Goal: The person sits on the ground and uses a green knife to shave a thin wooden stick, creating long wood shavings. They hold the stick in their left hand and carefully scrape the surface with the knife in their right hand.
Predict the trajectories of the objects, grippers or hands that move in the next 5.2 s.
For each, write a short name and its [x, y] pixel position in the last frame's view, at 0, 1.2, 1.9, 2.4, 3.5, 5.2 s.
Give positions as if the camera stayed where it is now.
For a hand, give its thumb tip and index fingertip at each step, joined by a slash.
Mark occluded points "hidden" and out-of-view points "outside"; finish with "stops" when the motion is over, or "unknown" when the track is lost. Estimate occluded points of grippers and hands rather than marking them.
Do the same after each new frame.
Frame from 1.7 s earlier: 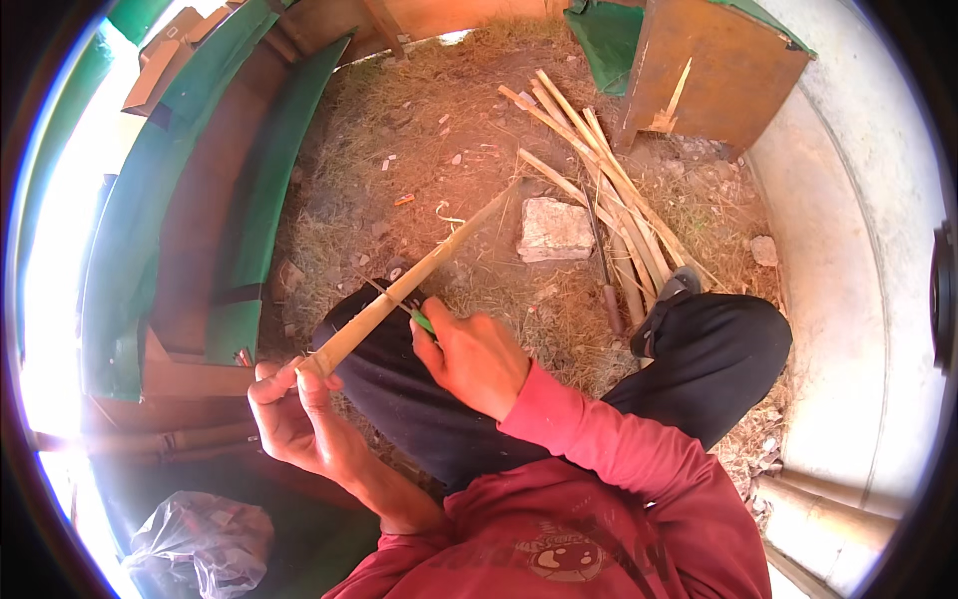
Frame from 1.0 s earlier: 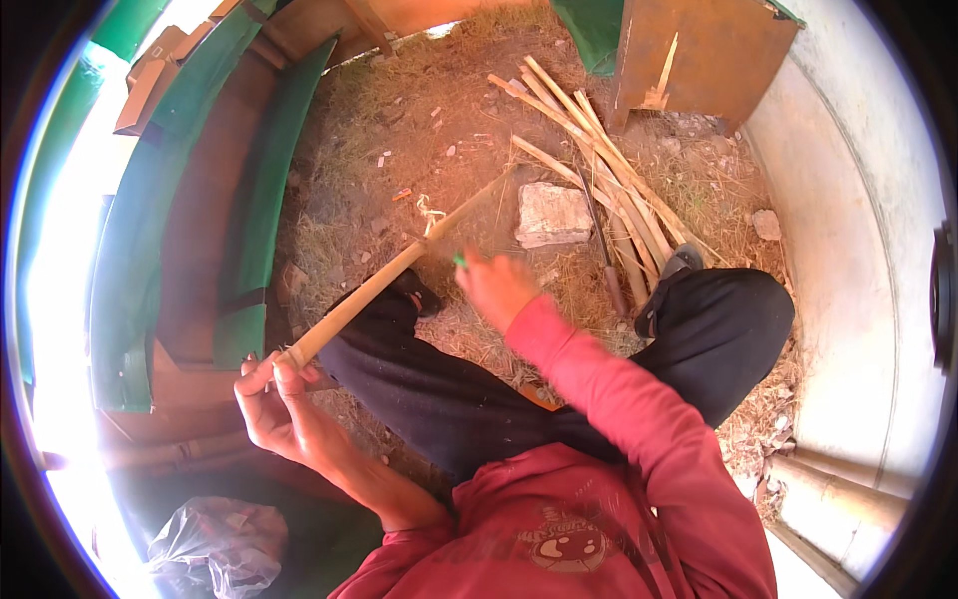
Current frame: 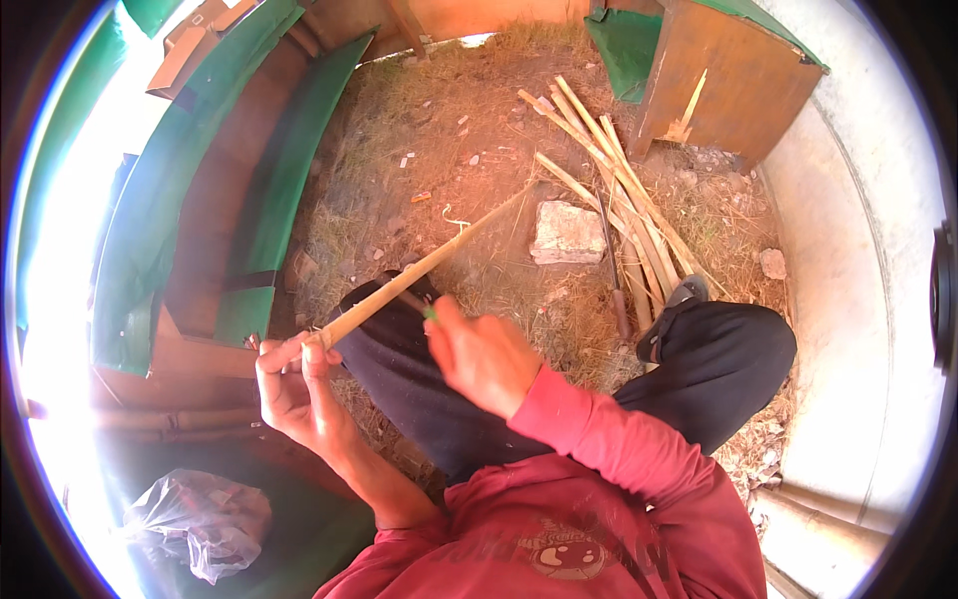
thin bamboo stick: [422, 268] [444, 253] [453, 249] [440, 252] [436, 240] [458, 237]
green-handled knife: [425, 310] [490, 247] [488, 249] [487, 250] [553, 235] [455, 298]
left hand: [312, 341]/[304, 340] [315, 329]/[311, 328] [335, 322]/[325, 327] [314, 330]/[307, 329] [345, 320]/[333, 315] [382, 303]/[369, 306]
right hand: [433, 331]/[448, 323] [490, 257]/[504, 254] [562, 268]/[578, 268] [488, 258]/[499, 249] [552, 209]/[545, 228] [460, 310]/[473, 309]

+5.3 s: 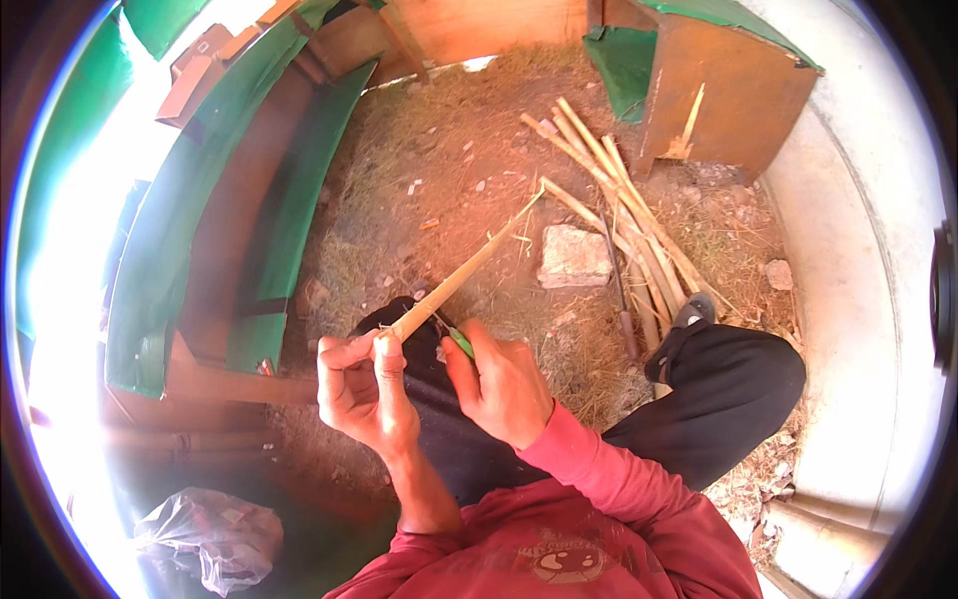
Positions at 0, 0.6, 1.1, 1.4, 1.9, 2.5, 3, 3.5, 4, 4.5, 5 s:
thin bamboo stick: [461, 274] [454, 285] [459, 275] [442, 284] [446, 294] [471, 288] [475, 299] [428, 326] [444, 328] [454, 323] [471, 324]
green-handled knife: [452, 331] [537, 314] [437, 334] [523, 305] [464, 332] [460, 323] [495, 292] [547, 268] [461, 342] [520, 309] [527, 317]
left hand: [388, 339]/[377, 342] [378, 344]/[365, 348] [400, 341]/[383, 332] [359, 362]/[348, 360] [380, 368]/[352, 358] [409, 360]/[389, 353] [423, 376]/[408, 371] [330, 403]/[321, 400] [371, 398]/[354, 410] [371, 389]/[360, 402] [395, 402]/[371, 398]
right hand: [452, 346]/[467, 344] [521, 319]/[531, 321] [444, 342]/[459, 340] [509, 313]/[519, 318] [468, 341]/[481, 342] [472, 326]/[485, 314] [487, 307]/[501, 304] [544, 281]/[559, 280] [471, 360]/[486, 358] [512, 337]/[525, 335] [516, 335]/[528, 332]

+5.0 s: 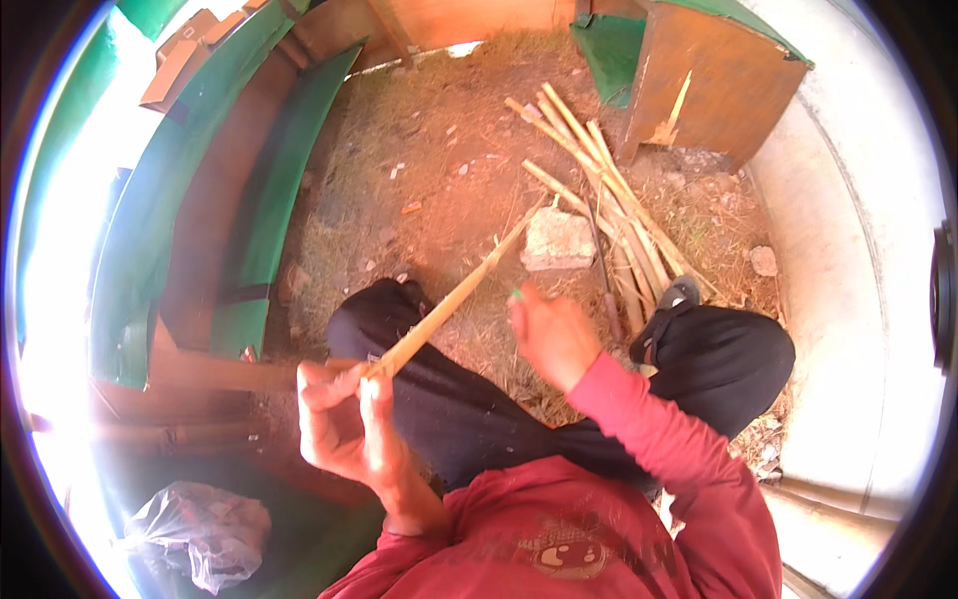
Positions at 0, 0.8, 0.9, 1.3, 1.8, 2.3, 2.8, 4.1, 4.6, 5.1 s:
thin bamboo stick: [458, 295] [473, 291] [477, 289] [490, 288] [470, 283] [448, 290] [453, 285] [423, 282] [438, 300] [417, 307]
green-handled knife: [512, 294] [481, 312] [458, 344] [463, 350] [496, 314] [446, 342] [444, 336] [443, 313] [440, 341] [490, 282]
left hand: [382, 377]/[357, 373] [399, 376]/[365, 357] [409, 380]/[375, 359] [433, 392]/[396, 378] [393, 371]/[364, 358] [371, 369]/[350, 376] [359, 365]/[343, 368] [320, 333]/[336, 358] [340, 355]/[356, 379] [367, 356]/[349, 367]
right hand: [502, 312]/[513, 309] [488, 329]/[500, 323] [471, 357]/[486, 348] [474, 358]/[488, 350] [494, 329]/[507, 322] [454, 366]/[469, 361] [459, 344]/[474, 336] [490, 348]/[477, 313] [488, 370]/[489, 344] [523, 314]/[533, 301]

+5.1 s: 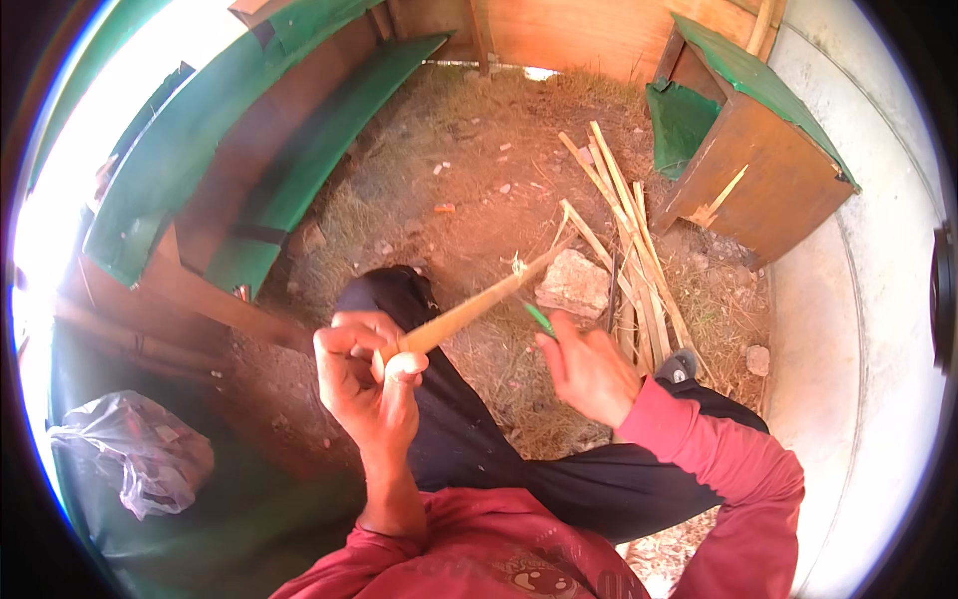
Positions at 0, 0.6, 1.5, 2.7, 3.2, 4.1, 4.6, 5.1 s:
thin bamboo stick: [473, 307] [502, 298] [508, 299] [505, 312] [522, 309] [503, 296] [483, 300] [474, 296]
green-handled knife: [528, 307] [529, 309] [498, 317] [549, 342] [491, 348] [527, 308] [485, 320] [499, 324]
left hand: [408, 337]/[380, 341] [417, 340]/[397, 322] [428, 341]/[389, 340] [433, 347]/[417, 332] [437, 360]/[416, 350] [403, 332]/[388, 311] [397, 331]/[373, 314] [407, 330]/[385, 310]
right hand: [549, 347]/[561, 338] [539, 348]/[552, 338] [519, 352]/[534, 336] [541, 358]/[551, 358] [488, 371]/[504, 367] [529, 332]/[540, 332] [488, 337]/[501, 339] [494, 348]/[506, 350]

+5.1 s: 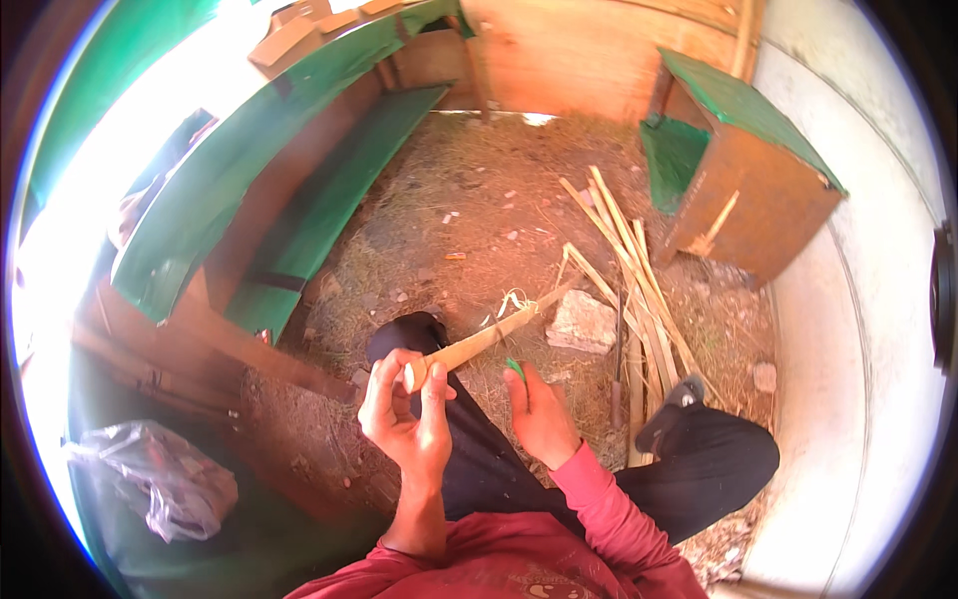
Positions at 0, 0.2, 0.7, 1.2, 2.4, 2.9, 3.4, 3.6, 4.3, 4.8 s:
thin bamboo stick: [488, 337] [473, 336] [490, 345] [489, 341] [482, 333] [503, 335] [497, 330] [489, 334] [464, 329] [462, 325]
green-handled knife: [509, 361] [502, 370] [515, 364] [521, 363] [542, 354] [486, 375] [515, 356] [484, 364] [462, 354] [442, 352]
left hand: [432, 369]/[412, 353] [423, 365]/[407, 349] [455, 370]/[443, 352] [442, 374]/[419, 352] [420, 365]/[409, 348] [446, 372]/[427, 358] [437, 370]/[407, 359] [433, 369]/[399, 357] [391, 356]/[361, 346] [375, 347]/[355, 366]
right hand: [507, 383]/[517, 384] [500, 386]/[507, 380] [515, 376]/[521, 377] [510, 380]/[519, 379] [543, 362]/[549, 370] [485, 387]/[492, 391] [512, 364]/[516, 375] [491, 369]/[496, 379] [475, 359]/[481, 370] [454, 361]/[463, 373]

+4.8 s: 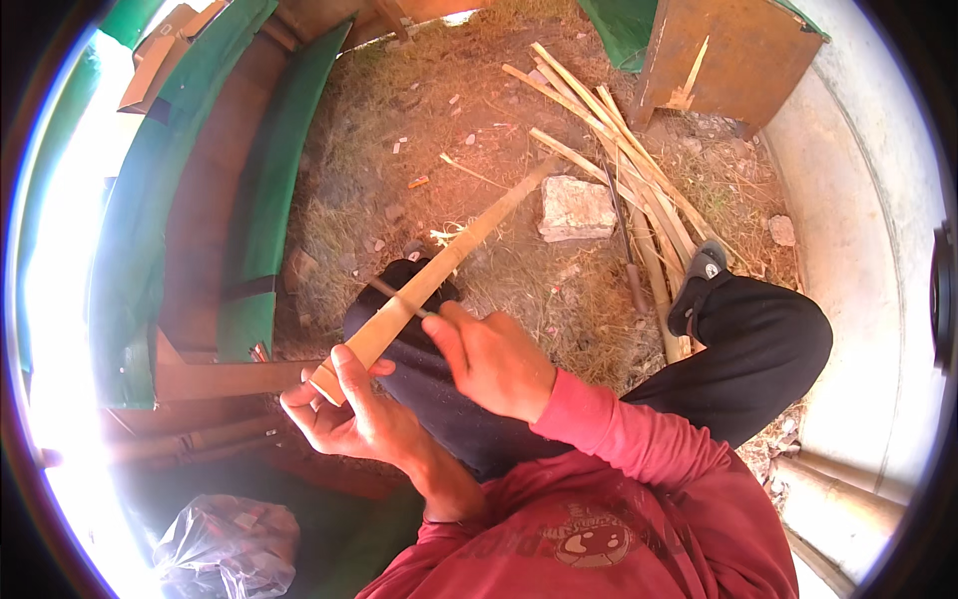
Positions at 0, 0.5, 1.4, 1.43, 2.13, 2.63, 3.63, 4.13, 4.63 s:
thin bamboo stick: [431, 277] [430, 290] [453, 292] [464, 295] [458, 293] [497, 299] [485, 282] [476, 285] [465, 288]
green-handled knife: [422, 313] [413, 327] [482, 301] [507, 290] [519, 284] [481, 352] [488, 326] [461, 336] [548, 289]
left hand: [336, 349]/[326, 377] [346, 357]/[330, 387] [392, 373]/[357, 375] [397, 376]/[363, 379] [392, 368]/[363, 369] [451, 401]/[431, 394] [420, 366]/[384, 367] [401, 359]/[361, 364] [409, 371]/[369, 365]
right hand: [439, 319]/[456, 326] [424, 342]/[443, 343] [484, 319]/[504, 325] [497, 307]/[516, 313] [521, 302]/[534, 302] [484, 367]/[510, 370] [496, 332]/[513, 336] [465, 352]/[486, 358] [552, 299]/[561, 306]

